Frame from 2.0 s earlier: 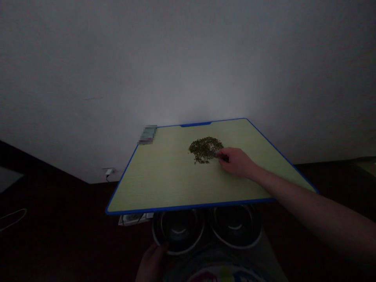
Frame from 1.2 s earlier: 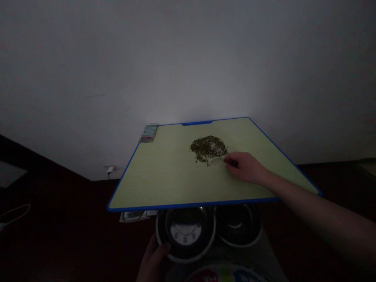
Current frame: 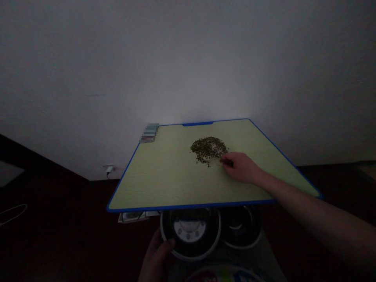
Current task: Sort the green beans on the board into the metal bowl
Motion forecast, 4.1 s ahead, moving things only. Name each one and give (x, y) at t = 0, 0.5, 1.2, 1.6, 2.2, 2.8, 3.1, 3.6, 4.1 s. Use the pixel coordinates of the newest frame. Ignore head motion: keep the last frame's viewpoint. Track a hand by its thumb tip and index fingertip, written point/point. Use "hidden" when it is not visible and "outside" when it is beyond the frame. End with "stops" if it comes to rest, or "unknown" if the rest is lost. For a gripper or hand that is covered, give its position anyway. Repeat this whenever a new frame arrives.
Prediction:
clear plastic protractor: (216, 160) (214, 160) (213, 158) (212, 162) (200, 180) (203, 181) (203, 182) (202, 193) (203, 203)
left hand: (174, 236)/(170, 220) (175, 236)/(172, 219) (177, 236)/(174, 221) (178, 235)/(175, 219) (178, 233)/(174, 214) (179, 232)/(175, 214) (180, 232)/(175, 212) stops
right hand: (225, 165)/(221, 165) (224, 164)/(220, 165) (223, 163)/(219, 163) (222, 166)/(218, 167) (210, 181)/(206, 180) (214, 182)/(210, 182) (214, 183)/(210, 184) (214, 194)/(209, 195) (215, 204)/(210, 207)

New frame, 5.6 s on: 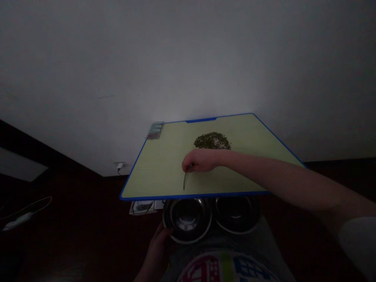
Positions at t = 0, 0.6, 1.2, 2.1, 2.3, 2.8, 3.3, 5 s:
clear plastic protractor: (186, 179) (202, 181) (213, 182) (225, 187) (228, 187) (235, 191) hidden hidden
right hand: (190, 171)/(188, 175) (208, 174)/(205, 179) (221, 176)/(217, 180) (231, 182)/(227, 184) (233, 182)/(230, 186) (241, 185)/(238, 187) (260, 216)/(253, 215) unknown

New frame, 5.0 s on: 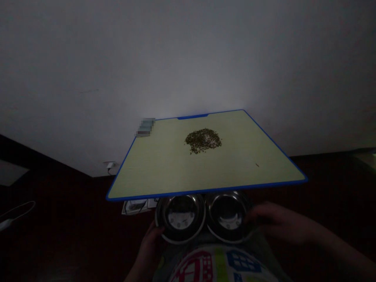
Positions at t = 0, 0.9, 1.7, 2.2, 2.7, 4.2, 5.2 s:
clear plastic protractor: hidden (209, 152) (205, 146) (202, 144) (192, 149) (196, 157) (187, 154)
left hand: (166, 226)/(164, 210) (163, 223)/(161, 207) (160, 223)/(160, 206) (158, 222)/(156, 206) (158, 220)/(157, 205) stops

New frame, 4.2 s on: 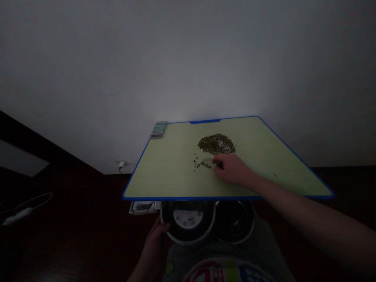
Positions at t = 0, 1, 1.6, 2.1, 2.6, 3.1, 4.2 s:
clear plastic protractor: (209, 162) (200, 159) (200, 156) (207, 161) (206, 161) (199, 159) (186, 185)
right hand: (218, 167)/(213, 167) (209, 160)/(204, 160) (210, 159)/(205, 159) (217, 167)/(212, 167) (216, 166)/(211, 166) (208, 162)/(204, 162) (196, 186)/(190, 187)

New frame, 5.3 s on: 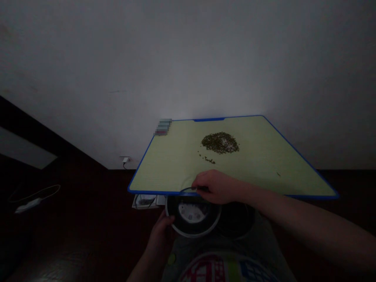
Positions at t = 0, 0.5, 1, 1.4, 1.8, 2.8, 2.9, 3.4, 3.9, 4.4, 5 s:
clear plastic protractor: (189, 190) (214, 156) (223, 162) (223, 162) (224, 160) (222, 160) (222, 160) (221, 161) (220, 161) (212, 163) (204, 176)
right hand: (199, 193)/(194, 195) (225, 160)/(220, 158) (234, 166)/(228, 165) (234, 166)/(228, 165) (235, 164)/(228, 163) (234, 164)/(227, 163) (234, 164)/(227, 163) (232, 164)/(225, 164) (232, 165)/(225, 164) (223, 167)/(217, 166) (214, 178)/(208, 178)

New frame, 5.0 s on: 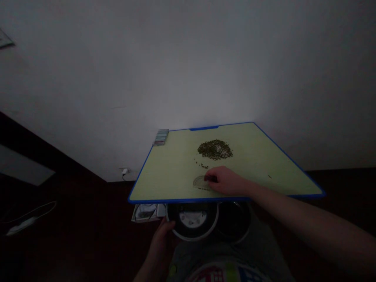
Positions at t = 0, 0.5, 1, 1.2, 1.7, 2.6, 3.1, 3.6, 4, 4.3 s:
clear plastic protractor: (201, 182) (196, 187) (197, 171) (206, 166) (207, 191) (216, 168) (216, 164) stops
right hand: (211, 183)/(205, 183) (205, 190)/(199, 188) (206, 178)/(201, 176) (215, 173)/(211, 171) (218, 191)/(211, 190) (225, 172)/(219, 171) (225, 168)/(219, 166) stops

